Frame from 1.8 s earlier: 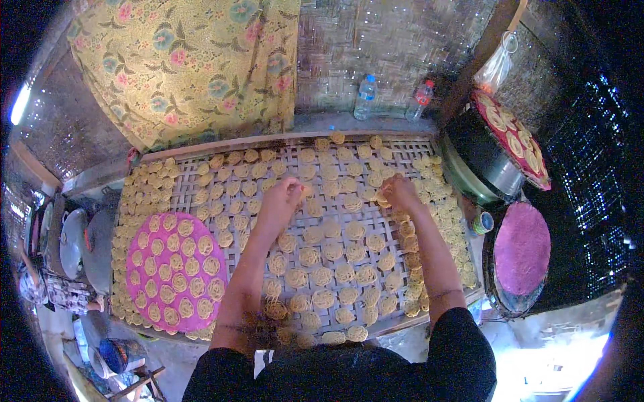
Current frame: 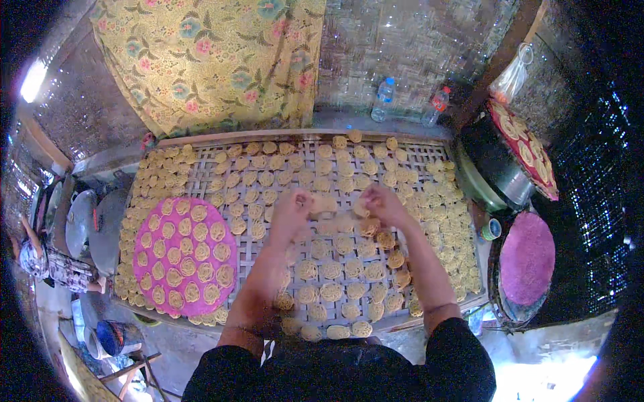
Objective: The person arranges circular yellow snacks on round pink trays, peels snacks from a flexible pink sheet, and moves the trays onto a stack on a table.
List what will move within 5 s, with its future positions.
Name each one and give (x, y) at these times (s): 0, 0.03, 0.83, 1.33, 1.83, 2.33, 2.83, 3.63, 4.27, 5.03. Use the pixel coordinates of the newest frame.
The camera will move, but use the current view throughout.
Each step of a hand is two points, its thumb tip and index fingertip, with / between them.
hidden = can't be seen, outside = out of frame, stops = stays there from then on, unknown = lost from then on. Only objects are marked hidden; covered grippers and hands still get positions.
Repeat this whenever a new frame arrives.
round yellow snack: (316, 205) (316, 205) (327, 223) hidden hidden hidden hidden hidden hidden hidden
round yellow snack: hidden hidden hidden (193, 249) (264, 218) (326, 156) hidden hidden hidden hidden
round yellow snack: hidden hidden hidden hidden (184, 212) (184, 212) (177, 209) (288, 138) hidden hidden
left hand: (315, 204)/(310, 199) (314, 202)/(308, 197) (195, 234)/(192, 230) (196, 260)/(194, 253) (176, 249)/(175, 242) (158, 243)/(159, 238) (181, 224)/(180, 219) (198, 211)/(199, 207) (200, 186)/(204, 181) (147, 219)/(147, 216)
right hand: (363, 207)/(363, 199) (362, 204)/(363, 196) (323, 210)/(326, 206) (238, 235)/(238, 231) (255, 210)/(259, 208) (341, 153)/(345, 154) (220, 206)/(223, 199) (318, 139)/(322, 138) (229, 187)/(236, 180) (293, 145)/(294, 137)

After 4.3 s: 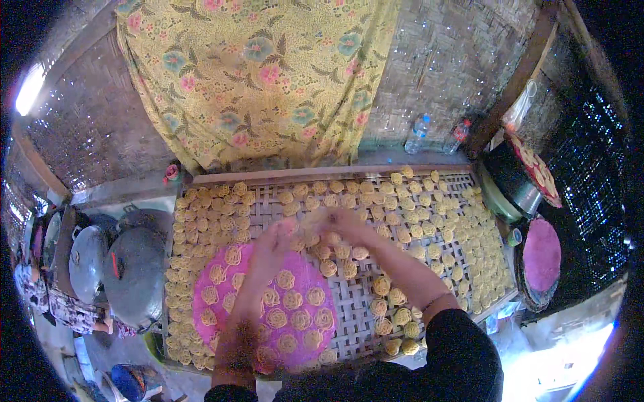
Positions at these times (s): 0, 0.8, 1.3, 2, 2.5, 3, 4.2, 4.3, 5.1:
left hand: (287, 233)/(288, 227) (204, 271)/(202, 267) (187, 290)/(187, 287) (222, 277)/(220, 270) (218, 279)/(218, 266) (201, 264)/(199, 261) (242, 288)/(237, 274) (236, 288)/(232, 275) (252, 311)/(243, 297)
right hand: (317, 231)/(317, 223) (358, 183)/(359, 175) (234, 253)/(236, 248) (265, 230)/(263, 223) (470, 241)/(469, 241) (445, 244)/(446, 240) (454, 247)/(456, 247) (441, 250)/(445, 245) (426, 268)/(428, 260)

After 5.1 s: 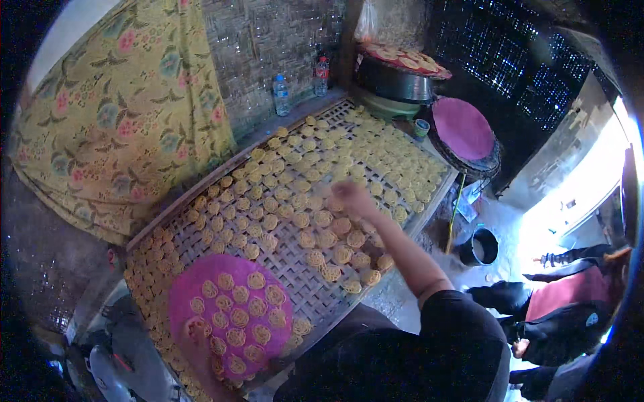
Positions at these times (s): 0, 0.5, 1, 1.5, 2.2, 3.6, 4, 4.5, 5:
round yellow snack: hidden hidden hidden hidden hidden (256, 280) (275, 250) (377, 169) hidden
round yellow snack: hidden hidden hidden hidden hidden (229, 278) (227, 279) (255, 251) (322, 255)
left hand: (208, 324)/(197, 316) (241, 285)/(234, 274) (252, 265)/(246, 254) (266, 245)/(261, 234) (279, 237)/(282, 227) (220, 281)/(217, 274) (222, 282)/(217, 280) (252, 252)/(245, 249) (313, 260)/(302, 255)
right hand: (334, 201)/(334, 194) (515, 188)/(523, 191) (524, 235)/(531, 244) (586, 202)/(592, 202) (529, 287)/(547, 298) (255, 284)/(255, 278) (283, 246)/(288, 248) (381, 170)/(380, 170) (318, 247)/(316, 247)

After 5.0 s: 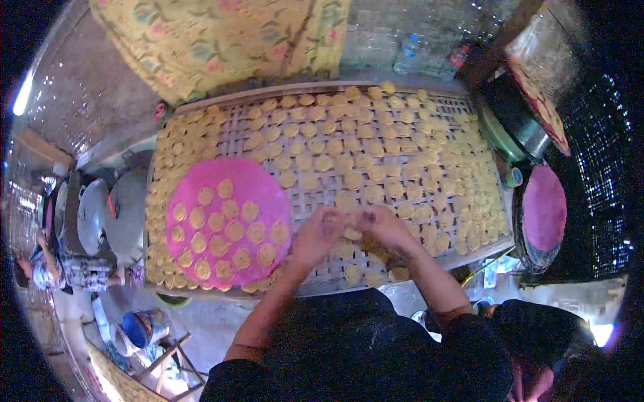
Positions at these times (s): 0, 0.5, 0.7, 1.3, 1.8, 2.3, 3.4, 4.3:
round yellow snack: (351, 227) (345, 172) hidden hidden hidden hidden hidden hidden
round yellow snack: (279, 232) (279, 232) (282, 232) (326, 214) (322, 192) (323, 193) hidden hidden
round yellow snack: (249, 211) (249, 211) (249, 211) (249, 211) (259, 215) (323, 206) hidden hidden
round yellow snack: (256, 232) (256, 232) (256, 232) (256, 232) (256, 232) (256, 214) (261, 142) hidden
left hand: (339, 227)/(333, 215) (202, 238)/(199, 229) (234, 222)/(232, 212) (254, 208)/(249, 202) (262, 213)/(254, 208) (263, 217)/(257, 203) (244, 228)/(241, 222) (194, 148)/(192, 140)
right hand: (353, 218)/(351, 216) (343, 181)/(336, 170) (293, 227)/(289, 221) (331, 211)/(333, 206) (334, 198)/(332, 188) (333, 213)/(330, 206) (265, 133)/(268, 138) (232, 111)/(234, 109)

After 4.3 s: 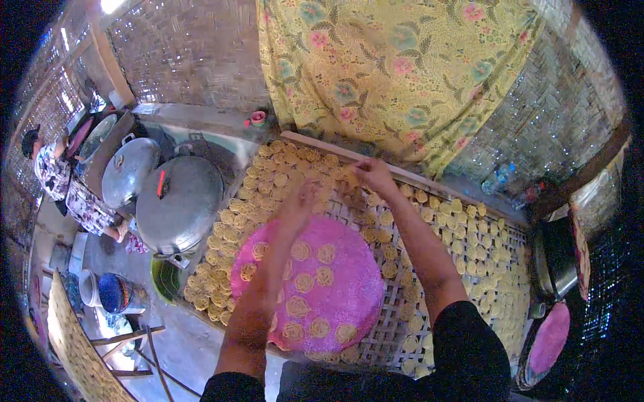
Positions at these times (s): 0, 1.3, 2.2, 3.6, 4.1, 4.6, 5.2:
round yellow snack: hidden (267, 251) (327, 229) hidden hidden hidden hidden
round yellow snack: hidden hidden (321, 254) (323, 264) (353, 200) hidden hidden
left hand: (309, 194)/(308, 182) (262, 251)/(257, 244) (313, 238)/(314, 223) (280, 271)/(273, 261) (286, 274)/(277, 270) (329, 220)/(319, 186) (421, 198)/(431, 163)
right hand: (354, 172)/(353, 170) (301, 254)/(301, 249) (337, 220)/(335, 208) (330, 256)/(335, 252) (353, 205)/(355, 196) (359, 210)/(363, 200) (441, 202)/(470, 182)

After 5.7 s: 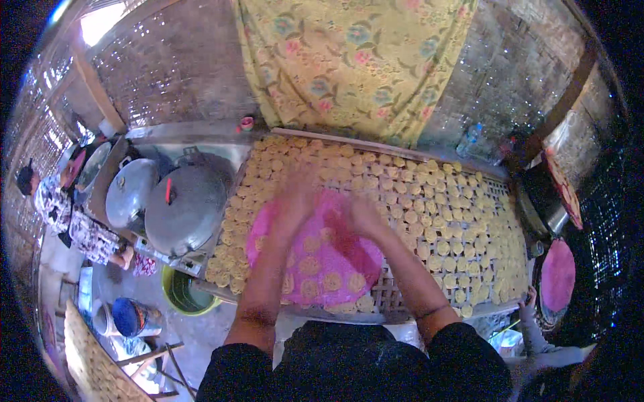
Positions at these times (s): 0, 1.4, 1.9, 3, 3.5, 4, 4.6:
round flexible pink sheet: (314, 247) (278, 246) (277, 245) (278, 244) (276, 242) (278, 244) (289, 236)
round yellow snack: hidden (251, 264) (292, 223) (347, 181) hidden hidden hidden
round yellow snack: hidden hidden hidden (302, 274) (290, 242) (354, 202) hidden
left hand: (321, 189)/(314, 165) (214, 263)/(215, 262) (227, 254)/(224, 249) (236, 291)/(234, 285) (252, 288)/(251, 285) (247, 282)/(243, 275) (266, 264)/(262, 256)
right hand: (349, 212)/(349, 201) (335, 183)/(339, 180) (303, 217)/(303, 214) (345, 183)/(344, 178) (296, 236)/(296, 234) (357, 196)/(359, 192) (290, 236)/(289, 233)

